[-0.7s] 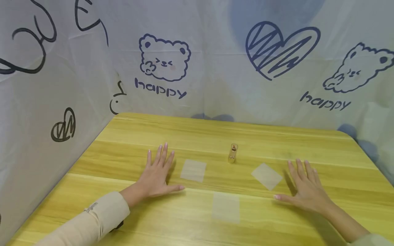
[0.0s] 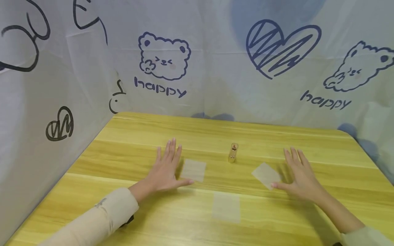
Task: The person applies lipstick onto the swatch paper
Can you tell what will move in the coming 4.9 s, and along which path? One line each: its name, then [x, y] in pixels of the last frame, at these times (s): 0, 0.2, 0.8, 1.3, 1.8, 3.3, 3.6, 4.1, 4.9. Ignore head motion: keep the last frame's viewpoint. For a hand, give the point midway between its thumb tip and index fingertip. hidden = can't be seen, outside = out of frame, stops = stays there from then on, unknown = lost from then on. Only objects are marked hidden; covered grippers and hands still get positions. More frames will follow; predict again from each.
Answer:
left hand: [186, 160] [189, 159] [201, 158] [209, 155] [217, 153] [231, 155] [230, 155] [230, 155] [228, 158]
right hand: [273, 163] [271, 159] [260, 154] [253, 146] [245, 140] [230, 143] [229, 144] [228, 145] [231, 149]

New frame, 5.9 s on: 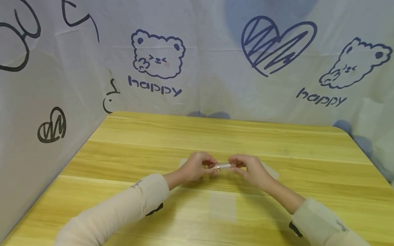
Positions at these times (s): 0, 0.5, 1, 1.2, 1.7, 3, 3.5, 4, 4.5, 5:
red lipstick in metallic tube: [219, 167] [217, 173] [216, 173] [216, 174] [216, 174] [206, 169] [206, 168] [206, 167] [209, 171] [212, 173]
clear lipstick cap: [227, 166] [227, 173] [226, 173] [225, 173] [225, 173] [230, 166] [233, 155] stops
left hand: [215, 167] [213, 172] [212, 173] [212, 174] [211, 176] [203, 170] [202, 169] [202, 169] [205, 174] [209, 176]
right hand: [227, 163] [225, 171] [224, 172] [224, 172] [224, 173] [230, 165] [232, 156] [230, 151] [231, 153] [232, 155]

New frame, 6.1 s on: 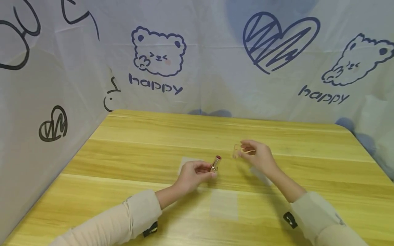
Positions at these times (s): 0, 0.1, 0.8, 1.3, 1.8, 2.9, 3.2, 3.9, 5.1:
left hand: [212, 170] [212, 169] [213, 171] [216, 173] [216, 174] stops
right hand: [236, 147] [235, 148] [219, 161] [216, 164] stops

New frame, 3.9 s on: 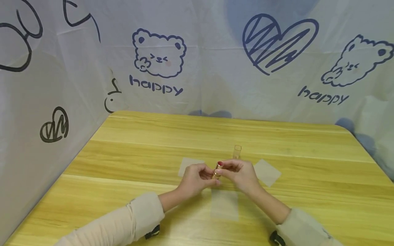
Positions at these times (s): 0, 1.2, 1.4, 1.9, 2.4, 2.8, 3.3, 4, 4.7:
red lipstick in metallic tube: [217, 172] [218, 173] [218, 173] [219, 171] [219, 169] [220, 163] [207, 155] [183, 155] [177, 162]
left hand: [215, 177] [217, 177] [217, 177] [217, 177] [217, 173] [216, 169] [203, 159] [179, 159] [173, 163]
right hand: [215, 167] [216, 167] [216, 167] [216, 166] [217, 164] [218, 159] [215, 156] [203, 156] [197, 164]

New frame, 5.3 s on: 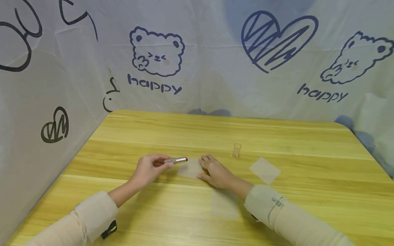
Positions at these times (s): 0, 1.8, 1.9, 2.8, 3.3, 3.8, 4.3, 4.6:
red lipstick in metallic tube: [175, 161] [188, 155] [188, 155] [188, 156] [188, 157] stops
left hand: [171, 160] [188, 151] [188, 151] [189, 152] [188, 153] stops

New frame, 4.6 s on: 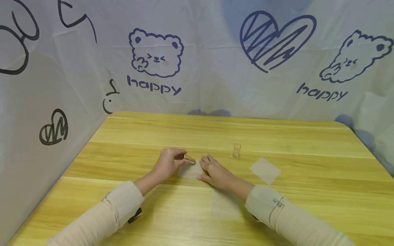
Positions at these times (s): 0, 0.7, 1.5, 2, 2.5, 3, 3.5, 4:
red lipstick in metallic tube: [187, 160] [186, 162] [184, 166] [183, 168] [182, 170] [180, 171] [179, 172] [181, 166]
left hand: [187, 155] [185, 158] [183, 161] [182, 164] [181, 165] [179, 167] [179, 169] [179, 164]

